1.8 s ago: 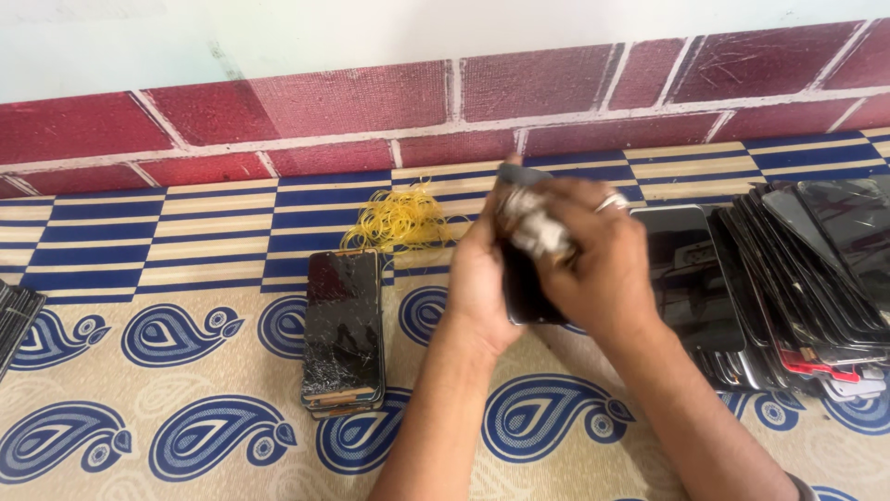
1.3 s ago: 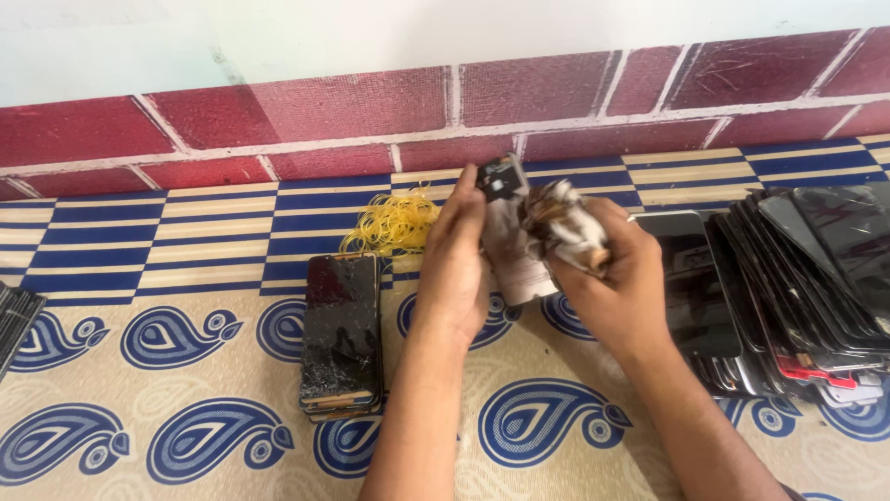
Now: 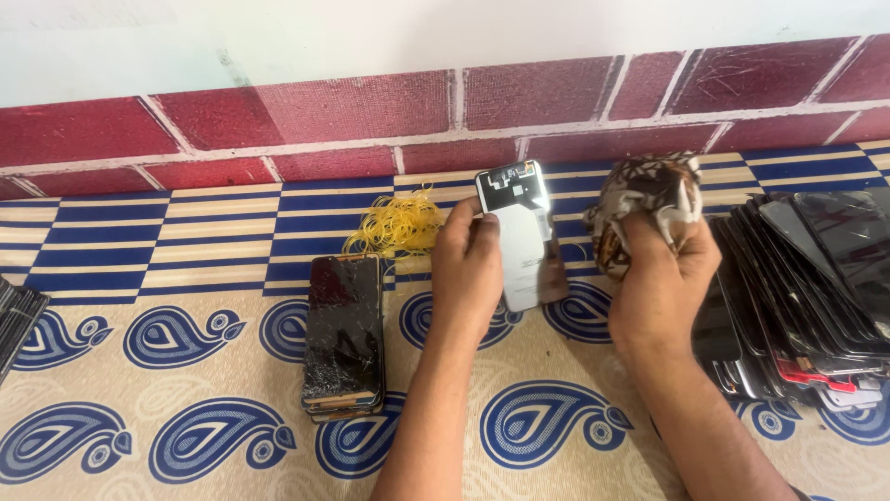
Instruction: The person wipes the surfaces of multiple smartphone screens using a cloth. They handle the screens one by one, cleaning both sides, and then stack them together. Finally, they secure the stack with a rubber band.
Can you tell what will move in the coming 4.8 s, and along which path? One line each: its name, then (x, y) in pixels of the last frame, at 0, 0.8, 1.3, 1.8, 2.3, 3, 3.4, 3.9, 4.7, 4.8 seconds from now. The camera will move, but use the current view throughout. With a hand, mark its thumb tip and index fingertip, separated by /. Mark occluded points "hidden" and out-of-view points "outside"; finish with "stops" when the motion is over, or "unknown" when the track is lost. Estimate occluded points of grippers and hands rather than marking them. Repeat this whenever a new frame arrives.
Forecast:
brown and white patterned cloth: (647, 206) (497, 247) (432, 262) (542, 205) (684, 193) (696, 194) (609, 218) (590, 226) (563, 214) (555, 245)
phone screen with silver back: (521, 235) (372, 267) (343, 297) (344, 328) stops
black phone screen with white rim: (715, 317) (715, 317) (715, 317) (715, 317) (689, 290) (593, 244) (552, 243) (552, 240) (544, 243) (529, 235)
left hand: (491, 217)/(501, 199) (416, 276)/(341, 256) (384, 312)/(308, 299) (502, 245)/(472, 209) (654, 255)/(614, 233) (566, 235)/(556, 219) (541, 225)/(547, 212) (531, 210)/(559, 205) (519, 195)/(572, 194) (503, 197)/(558, 196)
right hand: (631, 214)/(638, 201) (486, 269)/(477, 245) (424, 280)/(418, 257) (529, 222)/(524, 196) (670, 212)/(678, 197) (676, 204)/(677, 180) (594, 232)/(594, 206) (576, 245)/(592, 211) (568, 242)/(565, 202) (558, 270)/(554, 224)

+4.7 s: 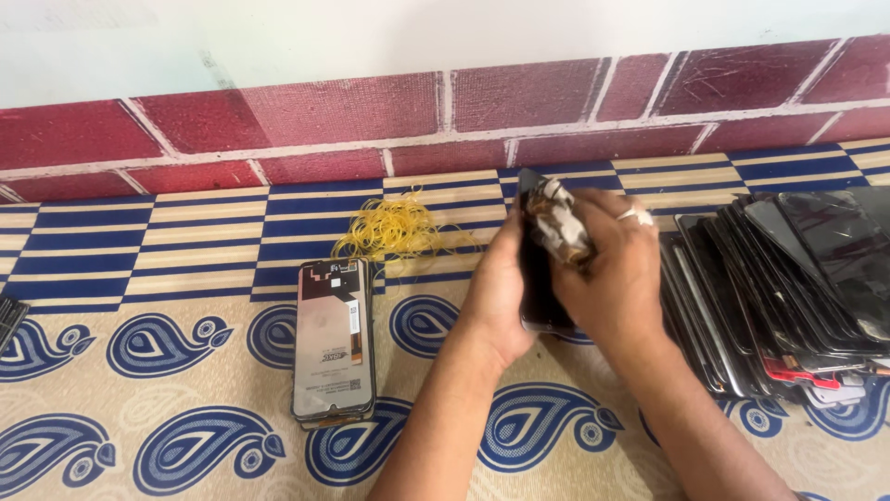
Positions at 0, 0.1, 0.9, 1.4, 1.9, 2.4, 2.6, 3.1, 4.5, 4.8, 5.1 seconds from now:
brown and white patterned cloth: (558, 221) (550, 253) (539, 277) (544, 308) (556, 254) (545, 252) (541, 290) (563, 283) (563, 262) (437, 274) (410, 283)
black phone screen with white rim: (541, 259) (525, 250) (522, 250) (514, 248) (534, 265) (531, 257) (531, 251) (506, 242) (386, 281) (336, 307) (325, 329)
left hand: (514, 202)/(567, 202) (497, 204)/(553, 203) (486, 203)/(531, 190) (475, 208)/(502, 182) (511, 211)/(525, 179) (492, 203)/(519, 173) (490, 205)/(521, 176) (482, 191)/(498, 162) (377, 232)/(354, 205) (328, 268)/(309, 248) (315, 289)/(289, 278)
right hand: (564, 250)/(560, 210) (553, 279)/(549, 232) (541, 294)/(524, 251) (540, 329)/(526, 286) (568, 275)/(562, 238) (563, 277)/(550, 230) (552, 308)/(533, 265) (550, 315)/(545, 275) (549, 272)/(546, 236) (424, 285)/(415, 250) (394, 291)/(389, 264)

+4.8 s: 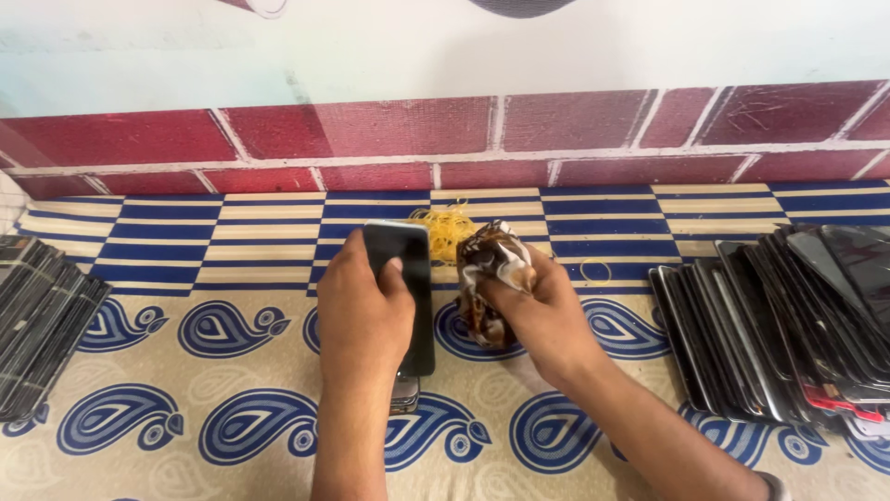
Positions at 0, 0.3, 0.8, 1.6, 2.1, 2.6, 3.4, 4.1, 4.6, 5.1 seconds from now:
brown and white patterned cloth: (492, 276) (465, 282) (482, 280) (506, 277) (559, 243) (706, 203) (718, 215) (619, 265) (601, 236) (581, 254)
black phone screen with white rim: (405, 296) (387, 317) (403, 301) (427, 274) (412, 321) stops
phone screen with taped gray back: hidden hidden hidden hidden hidden (674, 307) (605, 278) (559, 254) (570, 254) (569, 252)
left hand: (394, 262)/(377, 243) (377, 281)/(354, 270) (432, 310)/(373, 243) (441, 285)/(400, 247) (513, 232)/(495, 201) (669, 290)/(649, 278) (576, 247)/(574, 235) (542, 201)/(558, 182) (542, 199)/(588, 181) (531, 203)/(549, 169)
right hand: (479, 284)/(472, 252) (451, 288)/(446, 264) (472, 284)/(464, 256) (492, 278)/(485, 256) (542, 263)/(543, 233) (695, 216)/(700, 200) (700, 225)/(698, 194) (604, 300)/(605, 255) (610, 261)/(599, 222) (588, 275)/(576, 245)

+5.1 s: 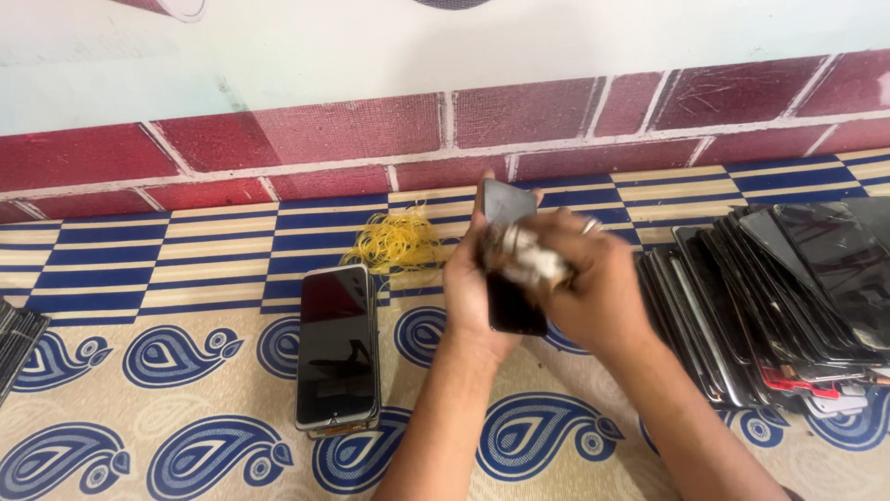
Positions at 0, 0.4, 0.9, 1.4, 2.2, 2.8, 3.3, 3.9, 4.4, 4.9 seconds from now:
brown and white patterned cloth: (523, 257) (526, 288) (548, 267) (538, 283) (534, 245) (533, 248) (516, 269) (538, 234) (530, 252) (387, 294)
phone screen with taped gray back: (513, 256) (501, 251) (517, 256) (504, 253) (527, 268) (528, 269) (512, 262) (512, 258) (469, 252) (325, 324)
left hand: (469, 209)/(489, 173) (462, 212)/(487, 175) (476, 212)/(520, 178) (461, 207)/(488, 168) (491, 218)/(526, 184) (484, 216)/(533, 185) (472, 217)/(525, 193) (491, 217)/(511, 185) (494, 221)/(464, 186) (351, 303)/(287, 296)
right hand: (532, 277)/(517, 249) (509, 306)/(504, 273) (556, 288)/(540, 256) (534, 301)/(529, 271) (543, 268)/(530, 232) (544, 269)/(529, 230) (519, 281)/(510, 251) (545, 255)/(537, 215) (510, 280)/(504, 244) (390, 322)/(391, 291)

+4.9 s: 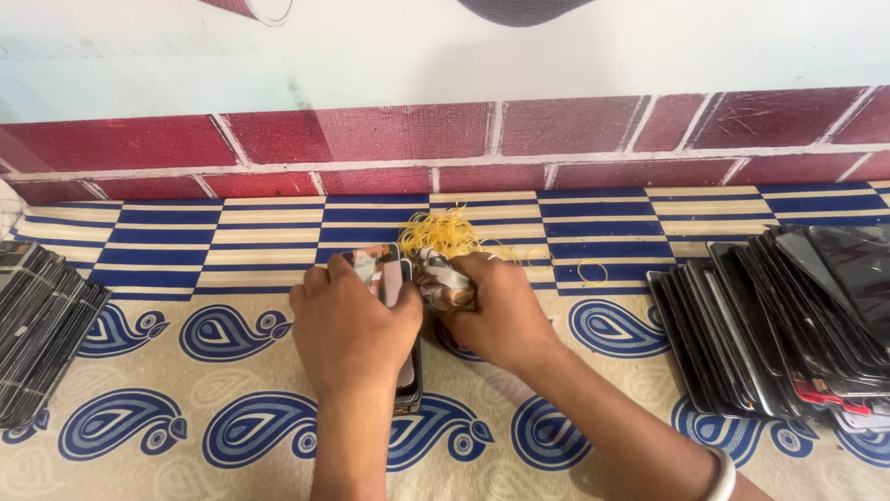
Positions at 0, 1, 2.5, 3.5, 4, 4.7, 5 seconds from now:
brown and white patterned cloth: (444, 283) (490, 254) (789, 186) (672, 231) (647, 237) (626, 258) (606, 257)
phone screen with taped gray back: (384, 306) (398, 323) stops
phone screen with orange flex cable: hidden hidden (712, 305) (621, 284) (599, 238) (577, 229) (600, 241)
left hand: (409, 288)/(350, 277) (455, 280)/(403, 211) (735, 275)/(694, 241) (617, 236)/(602, 219) (580, 196)/(620, 186) (538, 195)/(576, 168) (555, 196)/(629, 188)
right hand: (445, 308)/(447, 280) (482, 289)/(477, 257) (766, 194)/(777, 168) (663, 247)/(662, 220) (627, 248)/(629, 220) (623, 279)/(610, 245) (611, 272)/(598, 227)

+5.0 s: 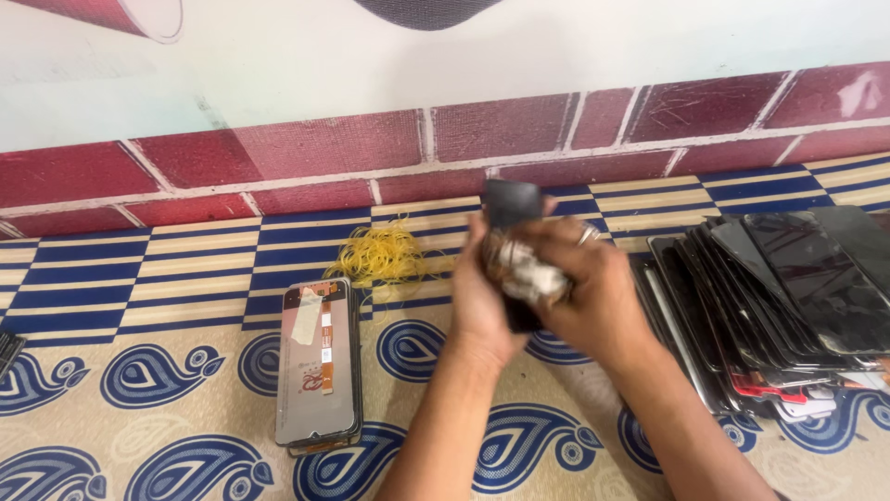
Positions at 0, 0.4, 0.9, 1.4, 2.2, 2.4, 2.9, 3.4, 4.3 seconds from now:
brown and white patterned cloth: (526, 270) (529, 306) (553, 269) (548, 243) (596, 254) (557, 262) (542, 258) (591, 243) (533, 277)
phone screen with orange flex cable: (517, 255) (492, 246) (510, 252) (510, 252) (525, 224) (499, 223) (527, 253) (511, 259) (458, 243)
left hand: (468, 213)/(540, 200) (448, 217)/(489, 185) (470, 212)/(527, 187) (478, 214)/(500, 179) (464, 211)/(489, 187) (462, 213)/(509, 210) (491, 218)/(550, 224) (501, 221)/(483, 191) (503, 228)/(452, 175)
right hand: (533, 285)/(515, 240) (526, 323)/(515, 293) (547, 279)/(546, 255) (559, 265)/(552, 233) (566, 261)/(570, 246) (523, 288)/(531, 258) (542, 276)/(543, 233) (590, 232)/(587, 206) (525, 268)/(508, 250)

